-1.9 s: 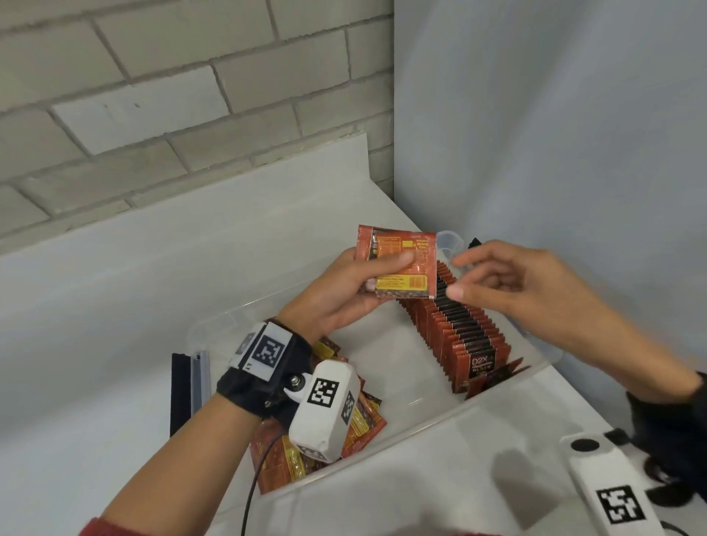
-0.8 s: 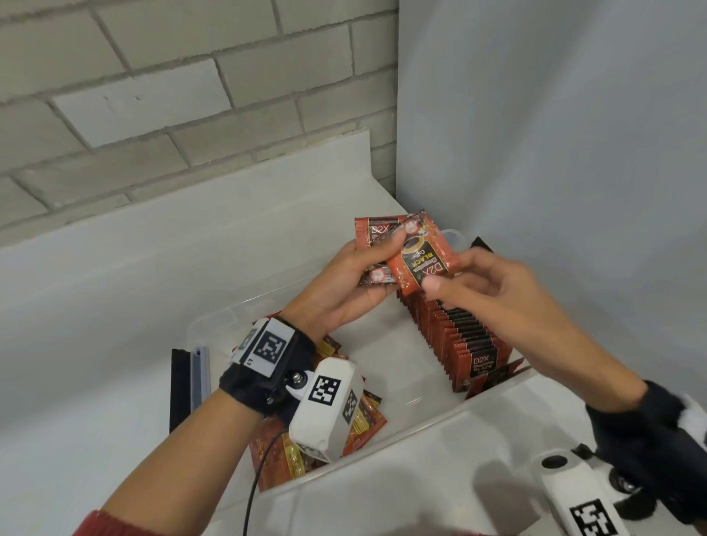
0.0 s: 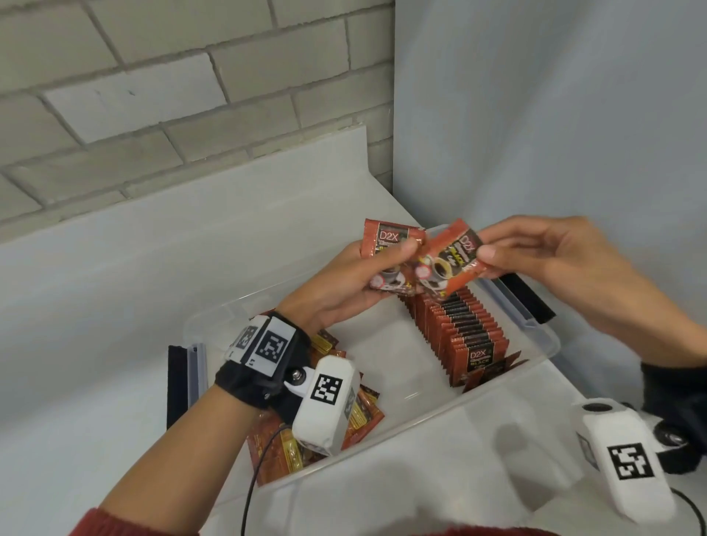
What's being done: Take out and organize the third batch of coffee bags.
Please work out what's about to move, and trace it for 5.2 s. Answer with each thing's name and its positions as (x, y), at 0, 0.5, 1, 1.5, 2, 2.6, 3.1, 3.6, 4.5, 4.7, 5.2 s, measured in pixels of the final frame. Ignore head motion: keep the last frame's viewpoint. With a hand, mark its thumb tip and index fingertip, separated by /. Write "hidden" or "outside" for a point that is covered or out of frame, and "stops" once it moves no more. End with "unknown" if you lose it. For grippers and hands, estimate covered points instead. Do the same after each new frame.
small stack of red coffee sachets: (390, 255) (384, 250) (384, 249) (388, 253) (388, 250) (389, 254) (384, 250) (383, 248) (372, 237) (376, 251) (356, 223)
red coffee sachet: (451, 260) (498, 360) (493, 370) (493, 370) hidden hidden hidden hidden hidden hidden hidden
red coffee sachet: hidden (384, 250) (385, 251) (390, 256) (408, 276) (479, 351) (494, 367) (496, 369) hidden hidden hidden
red coffee sachet: hidden hidden hidden hidden hidden (389, 254) (384, 250) (383, 248) (400, 263) (393, 231) (387, 237)
left hand: (421, 247)/(435, 248) (396, 221)/(422, 235) (399, 221)/(420, 236) (394, 239)/(418, 244) (417, 266)/(428, 251) (402, 229)/(419, 240) (393, 229)/(409, 241) (391, 234)/(406, 239) (410, 245)/(416, 230) (355, 191)/(415, 231) (383, 222)/(395, 209)
right hand: (481, 258)/(467, 246) (503, 344)/(494, 348) (499, 364)/(507, 367) (497, 360)/(491, 367) (454, 262)/(451, 253) (497, 334)/(486, 325) (505, 358)/(510, 365) (505, 358)/(498, 363) (421, 250)/(418, 240) (434, 225)/(432, 217) (413, 256)/(414, 215)

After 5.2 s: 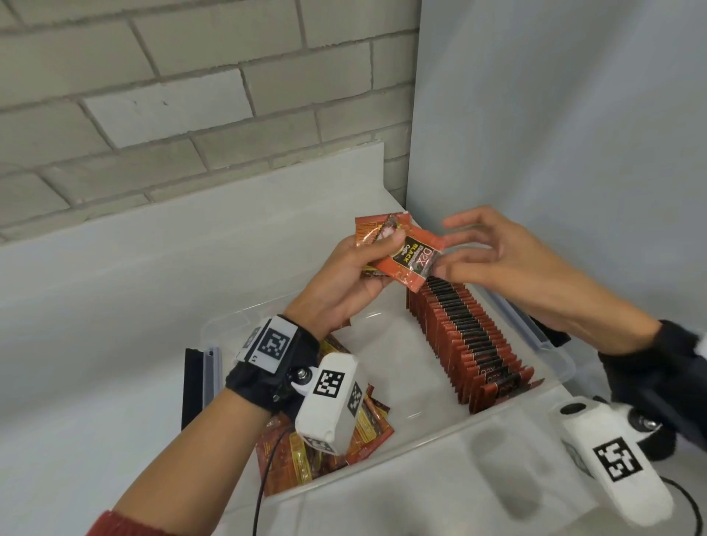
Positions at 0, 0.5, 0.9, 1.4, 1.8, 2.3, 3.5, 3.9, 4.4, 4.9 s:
small stack of red coffee sachets: (376, 238) (333, 223) (335, 226) (336, 227) (337, 226) (361, 233) (384, 222) (389, 291) (386, 305) (388, 304)
red coffee sachet: (407, 253) (401, 273) (383, 301) (385, 307) (384, 304) (384, 302) (384, 302) hidden hidden hidden
left hand: (403, 237)/(415, 226) (344, 211)/(352, 206) (341, 217)/(351, 211) (343, 220)/(349, 211) (345, 223)/(347, 215) (366, 223)/(381, 215) (368, 221)/(379, 218) (329, 206)/(357, 227) (367, 325)/(378, 309) (318, 305)/(336, 286)
right hand: (431, 273)/(433, 233) (413, 262)/(409, 260) (376, 280)/(369, 281) (382, 286)/(373, 286) (383, 283)/(380, 281) (380, 245)/(377, 234) (414, 231)/(411, 228) (398, 266)/(393, 264) (398, 295)/(395, 293) (388, 275)/(390, 273)

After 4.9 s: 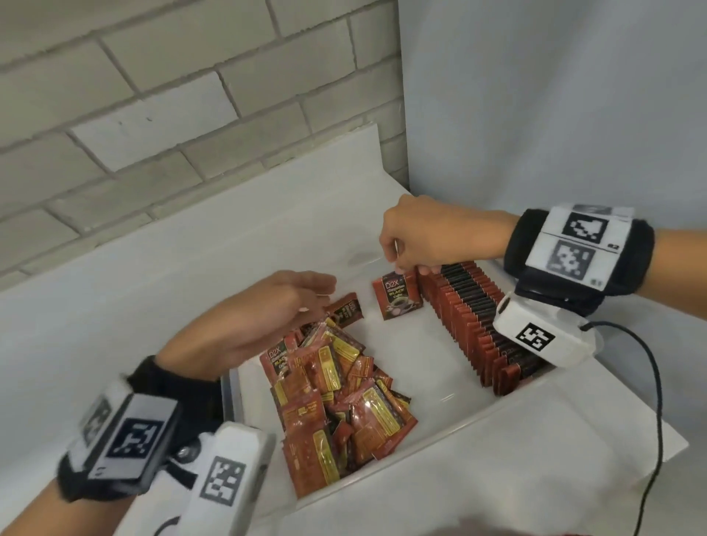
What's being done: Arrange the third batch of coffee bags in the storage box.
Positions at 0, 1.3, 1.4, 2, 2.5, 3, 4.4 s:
bunch of red coffee sachets: (331, 362) (319, 376) (322, 379) (315, 370) (315, 308) (395, 279) (371, 254)
left hand: (324, 304)/(341, 283) (306, 336)/(320, 329) (302, 345)/(325, 318) (304, 343)/(317, 339) (309, 226)/(334, 259) (403, 265)/(407, 235) (362, 231)/(374, 218)
right hand: (393, 264)/(395, 262) (309, 353)/(343, 347) (328, 367)/(334, 332) (341, 374)/(330, 359) (348, 295)/(326, 289) (406, 251)/(394, 207) (401, 278)/(404, 257)

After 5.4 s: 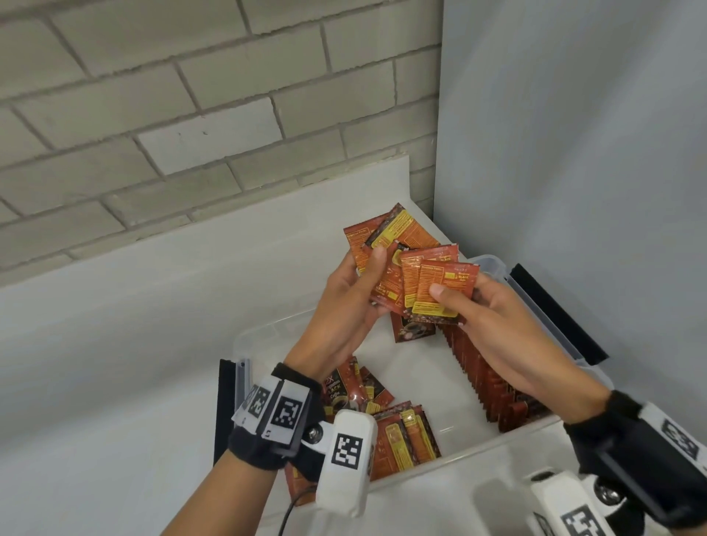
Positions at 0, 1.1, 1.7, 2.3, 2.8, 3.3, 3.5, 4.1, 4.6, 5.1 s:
bunch of red coffee sachets: (409, 269) (421, 293) (427, 292) (419, 321) (427, 307) (421, 309) (424, 307) (421, 330) (413, 293) (425, 301)
red coffee sachet: hidden hidden hidden hidden hidden hidden hidden hidden (423, 290) (434, 299)
left hand: (383, 250)/(396, 239) (418, 255)/(451, 275) (397, 244)/(472, 269) (392, 244)/(466, 302) (412, 277)/(454, 299) (445, 290)/(454, 288) (464, 317)/(451, 302) (452, 309)/(455, 309) (431, 310)/(445, 274) (440, 315)/(455, 269)
right hand: (434, 287)/(425, 268) (433, 292)/(421, 265) (437, 288)/(442, 229) (410, 326)/(396, 273) (405, 318)/(415, 254) (392, 357)/(414, 255) (398, 353)/(409, 269) (396, 355)/(388, 289) (433, 287)/(451, 237) (449, 296)/(435, 285)

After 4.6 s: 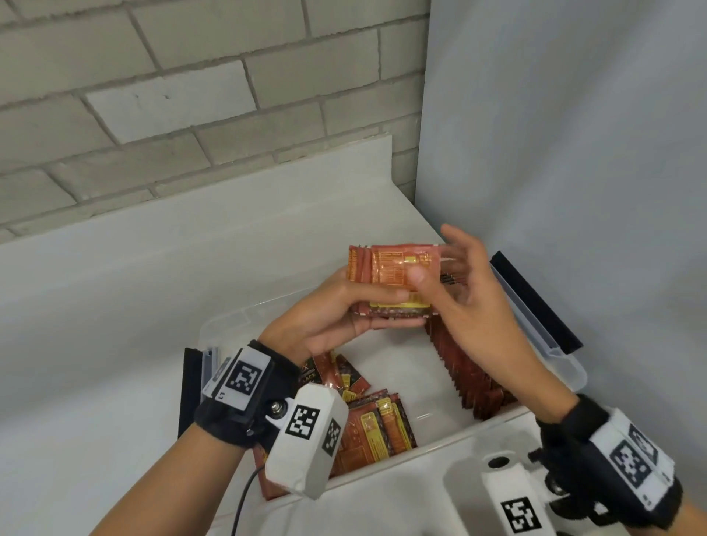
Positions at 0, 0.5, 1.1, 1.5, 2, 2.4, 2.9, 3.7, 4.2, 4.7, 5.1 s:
bunch of red coffee sachets: (393, 280) (405, 289) (401, 283) (403, 285) (383, 256) (363, 242) (353, 240) (366, 241) (372, 248) (386, 263) (362, 245)
red coffee sachet: (404, 277) (415, 287) (463, 281) (443, 288) (431, 286) (433, 286) (415, 319) stops
red coffee sachet: hidden hidden hidden hidden hidden (368, 243) (356, 239) (370, 240) (397, 247) (416, 267) (403, 248)
left hand: (411, 298)/(426, 261) (420, 303)/(437, 255) (419, 254)/(442, 253) (418, 248)/(437, 257) (417, 271)/(416, 222) (372, 220)/(381, 210) (355, 222)/(362, 202) (373, 230)/(373, 201) (399, 245)/(393, 209) (403, 244)/(417, 230) (395, 243)/(390, 205)
right hand: (414, 274)/(434, 222) (430, 284)/(415, 272) (477, 283)/(474, 266) (454, 307)/(459, 289) (469, 280)/(445, 277) (461, 289)/(455, 280) (419, 301)/(413, 300) (423, 306)/(419, 302) (421, 236)/(417, 230) (444, 266)/(431, 252) (439, 244)/(430, 251)

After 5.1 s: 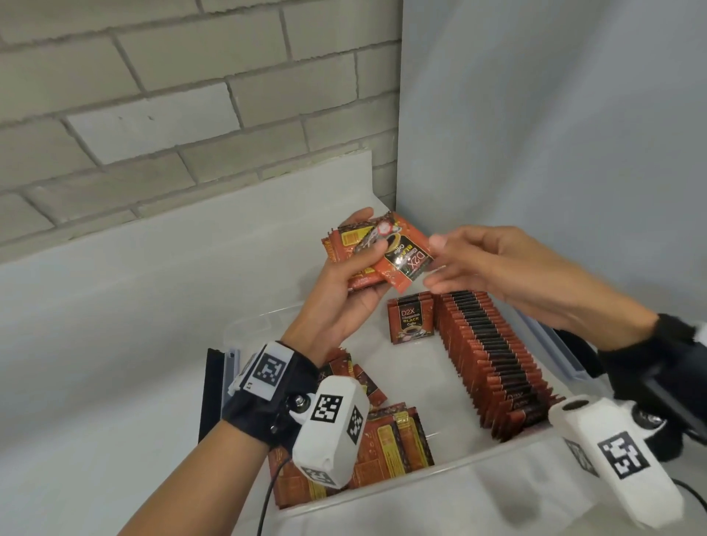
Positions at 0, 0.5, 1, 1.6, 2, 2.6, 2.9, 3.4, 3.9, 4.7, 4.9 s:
bunch of red coffee sachets: (356, 252) (338, 248) (344, 249) (349, 251) (357, 250) (356, 254) (368, 260) (358, 253) (348, 248) (352, 247) (358, 251)
red coffee sachet: (398, 251) (414, 279) (413, 321) (413, 322) (414, 323) (414, 323) (414, 323) (414, 323) (414, 323) hidden hidden
red coffee sachet: hidden (342, 246) (347, 248) (353, 250) (363, 250) (400, 253) (403, 226) (399, 239) (409, 288) (414, 323) (415, 324)
left hand: (387, 248)/(380, 213) (347, 223)/(355, 217) (348, 223)/(352, 216) (349, 230)/(358, 215) (363, 237)/(365, 208) (388, 245)/(387, 217) (355, 218)/(384, 225) (397, 259)/(385, 211) (361, 229)/(364, 215) (363, 237)/(365, 209) (371, 239)/(372, 210)
right hand: (429, 246)/(420, 254) (438, 270)/(435, 263) (415, 308)/(414, 308) (418, 308)/(415, 306) (416, 298)/(414, 288) (412, 246)/(408, 244) (424, 226)/(421, 211) (423, 243)/(426, 209) (428, 285)/(428, 282) (421, 318)/(431, 302) (425, 319)/(429, 305)

